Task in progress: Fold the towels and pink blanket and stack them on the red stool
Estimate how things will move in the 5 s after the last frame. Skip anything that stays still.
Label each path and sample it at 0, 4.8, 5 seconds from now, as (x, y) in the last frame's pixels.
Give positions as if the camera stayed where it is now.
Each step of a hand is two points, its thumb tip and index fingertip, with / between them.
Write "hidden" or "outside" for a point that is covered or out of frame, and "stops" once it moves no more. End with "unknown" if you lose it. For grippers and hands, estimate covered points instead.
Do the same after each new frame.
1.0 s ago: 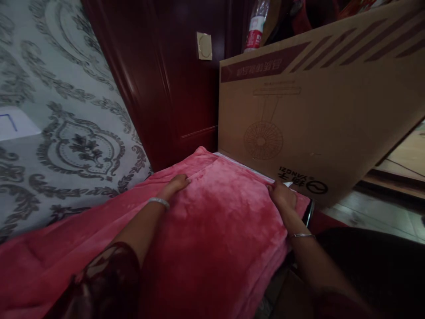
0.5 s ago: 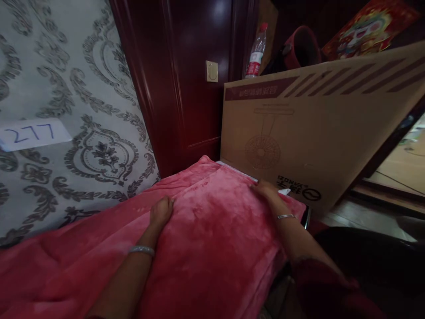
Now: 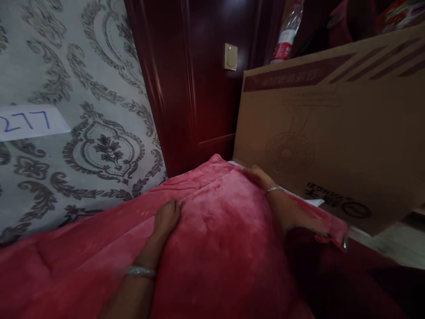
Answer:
pink plush blanket: (193, 270) outside hidden

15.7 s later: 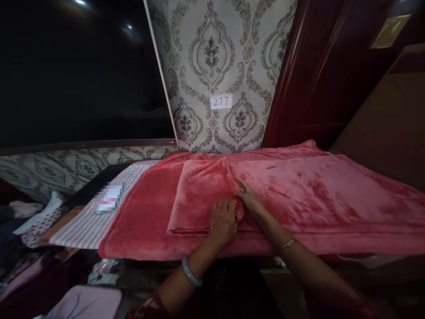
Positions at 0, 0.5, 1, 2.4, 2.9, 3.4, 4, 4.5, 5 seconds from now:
pink plush blanket: (272, 193) (269, 193) (271, 194) (263, 195) (261, 192) (266, 189) (267, 192) (266, 193) (262, 195)
left hand: (234, 214)/(235, 206) (231, 222)/(237, 221) (241, 223)/(244, 221) (194, 160)/(190, 166) unknown
right hand: (233, 195)/(233, 179) (223, 165)/(224, 165) (228, 158)/(229, 161) (232, 187)/(232, 175) (232, 190)/(231, 178) (237, 205)/(237, 184) (241, 217)/(237, 197) stops

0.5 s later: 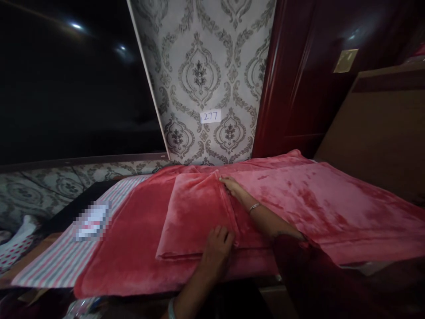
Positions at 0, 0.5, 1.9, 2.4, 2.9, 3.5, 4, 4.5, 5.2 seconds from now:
pink plush blanket: (262, 206) (265, 206) (258, 208) (255, 205) (260, 202) (261, 205) (259, 206) (256, 208) (250, 207)
left hand: (227, 240)/(233, 238) (237, 241)/(240, 238) (187, 174)/(183, 181) unknown
right hand: (216, 179)/(217, 178) (221, 171)/(221, 173) (225, 201)/(225, 188) (226, 204)/(224, 191) (232, 220)/(231, 197) (236, 234)/(231, 211) (235, 235)/(230, 212) (235, 235)/(229, 214) (235, 235)/(227, 216)

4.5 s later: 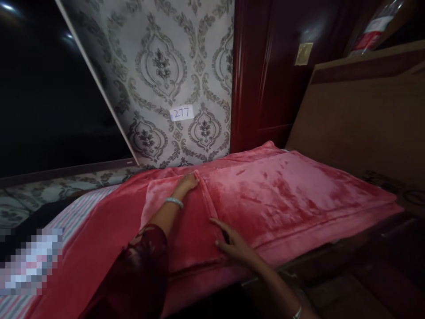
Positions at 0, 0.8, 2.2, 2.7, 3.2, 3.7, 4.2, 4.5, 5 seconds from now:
pink plush blanket: (236, 208) (230, 208) (226, 199) (226, 200) (230, 200) (229, 202) (229, 207) stops
left hand: (203, 179)/(199, 176) (204, 178)/(200, 173) (203, 185)/(202, 179) (205, 186)/(203, 177) (231, 166)/(233, 172) (242, 165)/(237, 167) (239, 171)/(235, 161) (235, 171)/(231, 164) unknown

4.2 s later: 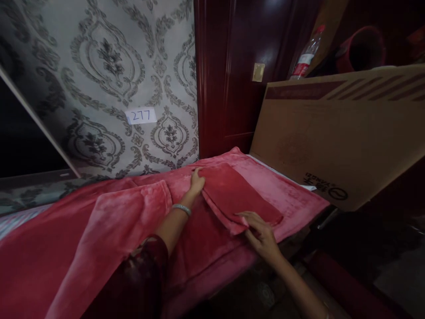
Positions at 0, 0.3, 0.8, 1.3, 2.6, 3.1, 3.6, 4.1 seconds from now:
right hand: (244, 230)/(233, 222) (239, 242)/(227, 230) (231, 249)/(220, 241) (234, 230)/(225, 221) (218, 180)/(219, 173) unknown

